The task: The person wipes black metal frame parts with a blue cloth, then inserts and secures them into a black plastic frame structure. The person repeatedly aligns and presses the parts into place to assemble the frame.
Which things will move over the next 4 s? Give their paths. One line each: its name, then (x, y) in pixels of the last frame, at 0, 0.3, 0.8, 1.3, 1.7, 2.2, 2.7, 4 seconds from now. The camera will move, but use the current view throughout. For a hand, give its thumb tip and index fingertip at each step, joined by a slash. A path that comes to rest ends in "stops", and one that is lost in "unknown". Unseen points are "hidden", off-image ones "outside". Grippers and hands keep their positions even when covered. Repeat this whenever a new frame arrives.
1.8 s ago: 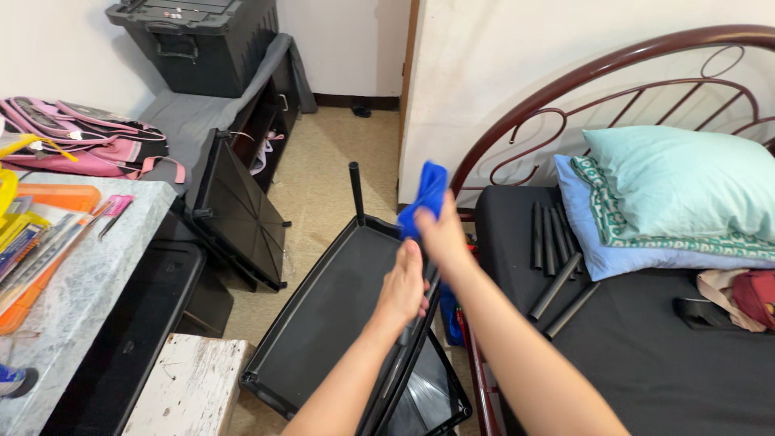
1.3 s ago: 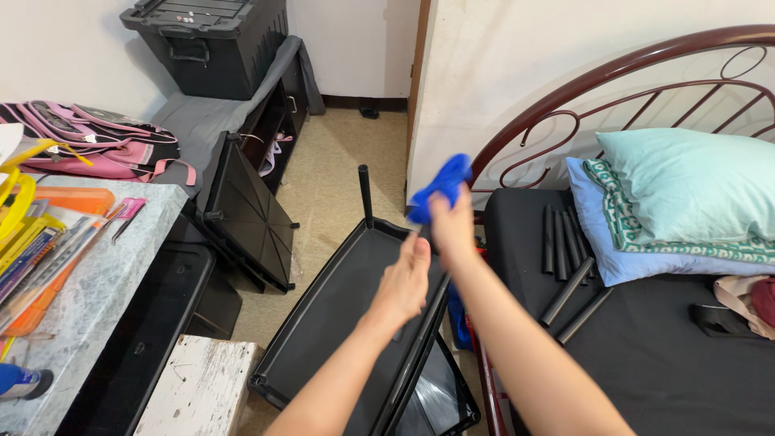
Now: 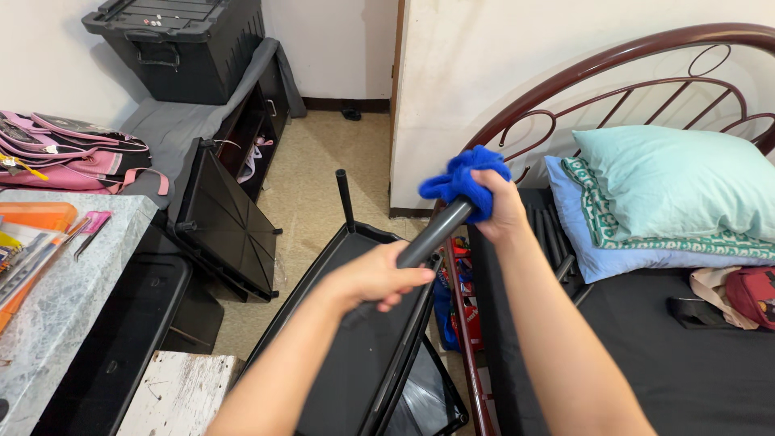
blue cloth: (467, 179) (459, 277) (421, 285) (447, 216) (424, 220) (469, 182) (481, 186) (468, 191)
black tube: (418, 248) (382, 247) (362, 200) (445, 237) (427, 258) (441, 264) (450, 269) (439, 267)
left hand: (433, 275)/(436, 257) (354, 262)/(371, 243) (386, 210)/(360, 192) (437, 245)/(443, 239) (422, 242)/(430, 248) (449, 261)/(456, 245) (437, 243)/(464, 245) (431, 239)/(458, 262)
right hand: (476, 176)/(467, 162) (460, 279)/(449, 266) (414, 288)/(417, 287) (451, 200)/(453, 198) (426, 217)/(453, 194) (488, 160)/(478, 161) (518, 166)/(495, 165) (500, 173)/(479, 173)

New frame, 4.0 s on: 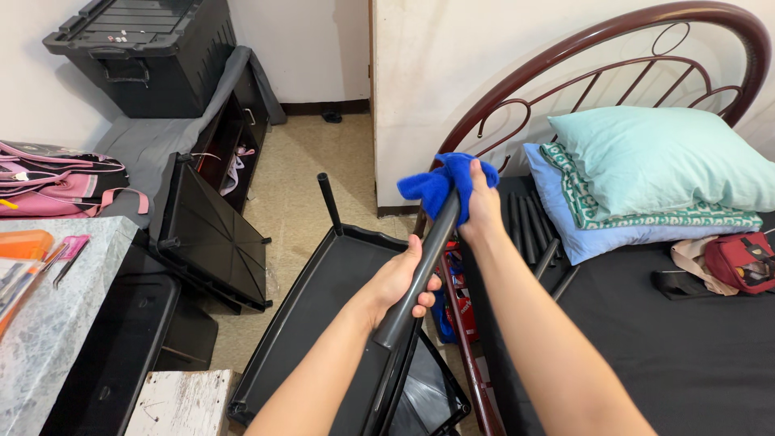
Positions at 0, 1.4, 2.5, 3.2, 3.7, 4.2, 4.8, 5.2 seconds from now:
blue cloth: (447, 183) (436, 173) (397, 190) (430, 155) (395, 226) (453, 175) (391, 233) (439, 183)
black tube: (424, 260) (419, 261) (404, 246) (397, 240) (404, 220) (427, 249) (406, 232) (422, 250)
left hand: (413, 234)/(442, 254) (418, 234)/(438, 255) (431, 252)/(413, 234) (406, 271)/(374, 251) (361, 230)/(407, 261) (395, 255)/(421, 295) (396, 240)/(399, 264) (416, 282)/(402, 282)
right hand: (476, 162)/(455, 163) (445, 159)/(432, 152) (399, 166)/(408, 160) (446, 120)/(442, 126) (387, 235)/(399, 216) (469, 148)/(451, 151) (394, 228)/(399, 220) (451, 154)/(451, 159)

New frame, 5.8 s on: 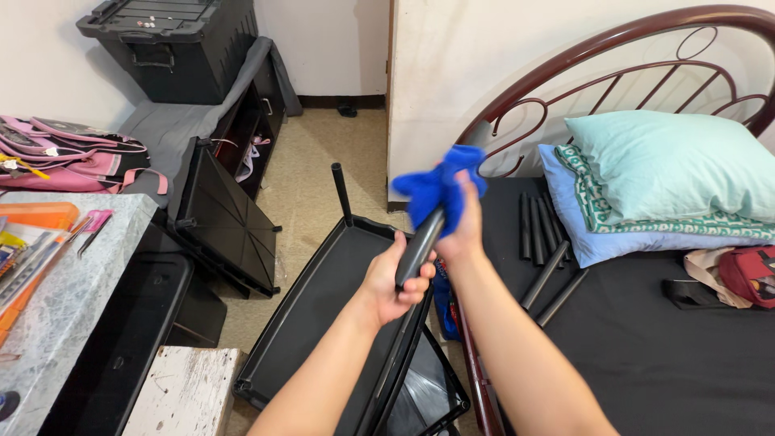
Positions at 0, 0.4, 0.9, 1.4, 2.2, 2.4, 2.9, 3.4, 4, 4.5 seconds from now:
blue cloth: (441, 188) (432, 218) (509, 217) (488, 255) (513, 234) (492, 244) (506, 317) (566, 288) (539, 320) (494, 283)
black tube: (440, 212) (437, 239) (474, 263) (490, 250) (503, 269) (492, 258) (514, 302) (556, 266) (613, 309) (613, 309)
left hand: (399, 234)/(426, 257) (423, 250)/(420, 272) (444, 268)/(441, 296) (473, 259)/(485, 284) (481, 287)/(474, 304) (472, 268)/(476, 287) (486, 312)/(475, 314) (456, 304)/(443, 300) (422, 305)/(409, 302) (404, 290)/(393, 286)
right hand: (459, 174)/(438, 174) (432, 200)/(439, 197) (536, 196)/(513, 200) (476, 262)/(489, 243) (535, 214)/(514, 216) (516, 225)/(494, 230) (510, 306)/(505, 306) (569, 278)/(568, 278) (543, 302)/(539, 306) (496, 264)/(491, 268)

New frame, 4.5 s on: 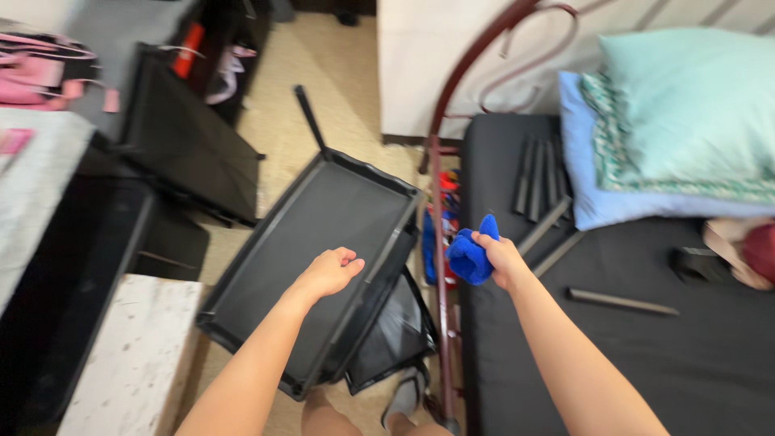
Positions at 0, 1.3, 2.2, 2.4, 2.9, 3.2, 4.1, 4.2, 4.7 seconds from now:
blue cloth: (471, 254) (339, 167) (321, 171) (328, 188) (328, 245) (326, 240) (163, 288) (152, 308) (133, 333)
black plastic shelf frame: (315, 260) (315, 260) (315, 260) (315, 260) (306, 220) (319, 248) stops
black tube: (311, 120) (311, 120) (311, 120) (311, 120) (311, 109) (298, 104) (298, 104) (298, 104) (307, 109)
left hand: (360, 262)/(351, 255) (319, 119)/(331, 110) (325, 149)/(338, 161) (323, 169)/(331, 179) (314, 230)/(314, 226) (324, 259)/(326, 252) (192, 282)/(177, 281) (211, 276)/(193, 277) (259, 219)/(246, 215)
right hand: (476, 234)/(471, 236) (340, 166)/(347, 166) (317, 141)/(323, 159) (332, 147)/(340, 163) (343, 113)/(354, 104) (330, 159)/(350, 143) (300, 211)/(312, 200) (304, 202)/(316, 192) (337, 117)/(359, 104)

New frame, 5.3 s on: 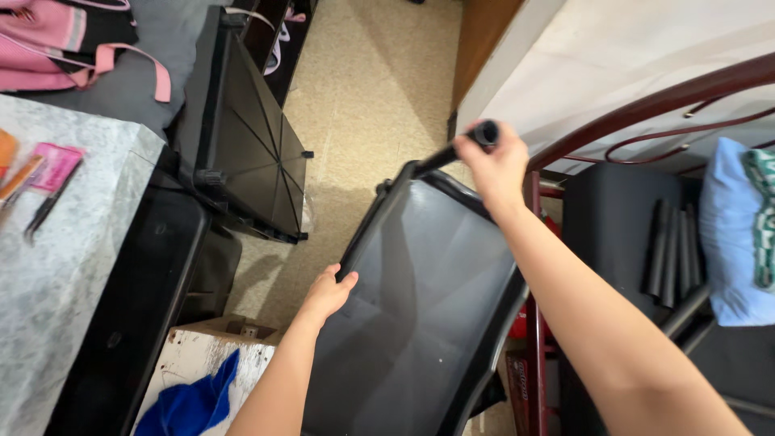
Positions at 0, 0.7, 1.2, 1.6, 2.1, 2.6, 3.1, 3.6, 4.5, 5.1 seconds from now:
black plastic shelf frame: (418, 309) (411, 432) outside outside outside outside outside outside outside outside
black tube: (453, 150) hidden hidden hidden outside outside outside outside outside outside
left hand: (354, 274)/(335, 264) (364, 325)/(321, 295) (415, 387)/(359, 341) (448, 372)/(412, 330) outside/(437, 373) outside/(432, 375) (508, 408)/(483, 368) (518, 387)/(495, 356) (528, 422)/(470, 382) (507, 427)/(456, 389)
right hand: (458, 138)/(470, 130) (604, 398)/(621, 350) outside outside outside outside outside outside outside outside

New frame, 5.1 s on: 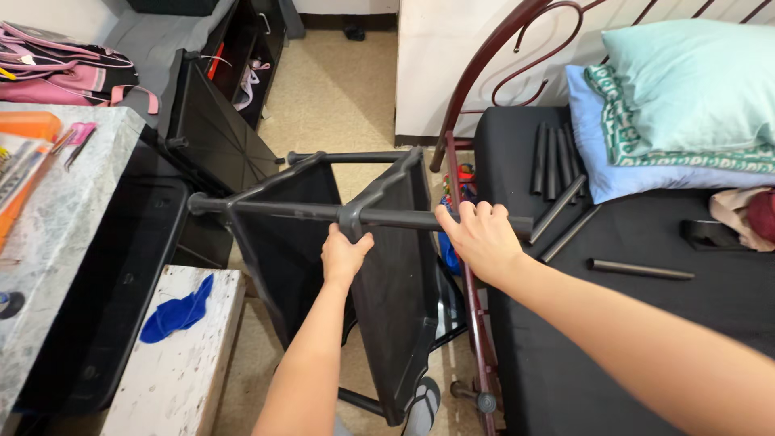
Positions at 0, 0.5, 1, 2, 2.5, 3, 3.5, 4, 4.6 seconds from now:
black plastic shelf frame: (357, 272) (363, 282) (361, 279) (364, 280) (371, 281) (368, 283) (372, 283) (371, 282) (377, 274)
black tube: (444, 222) (445, 236) (449, 248) (445, 233) (447, 240) (446, 238) (457, 239) (463, 233) (464, 222)
left hand: (372, 236)/(346, 227) (372, 241)/(350, 232) (371, 241)/(349, 228) (372, 231)/(351, 217) (374, 229)/(353, 213) (377, 229)/(352, 216) (386, 235)/(362, 212) (384, 229)/(359, 210) (381, 241)/(359, 224)
right hand: (469, 235)/(452, 209) (464, 260)/(466, 242) (456, 280)/(463, 271) (457, 259)/(456, 244) (482, 266)/(459, 222) (477, 268)/(472, 232) (471, 256)/(486, 251) (483, 268)/(479, 248) (481, 256)/(488, 223)

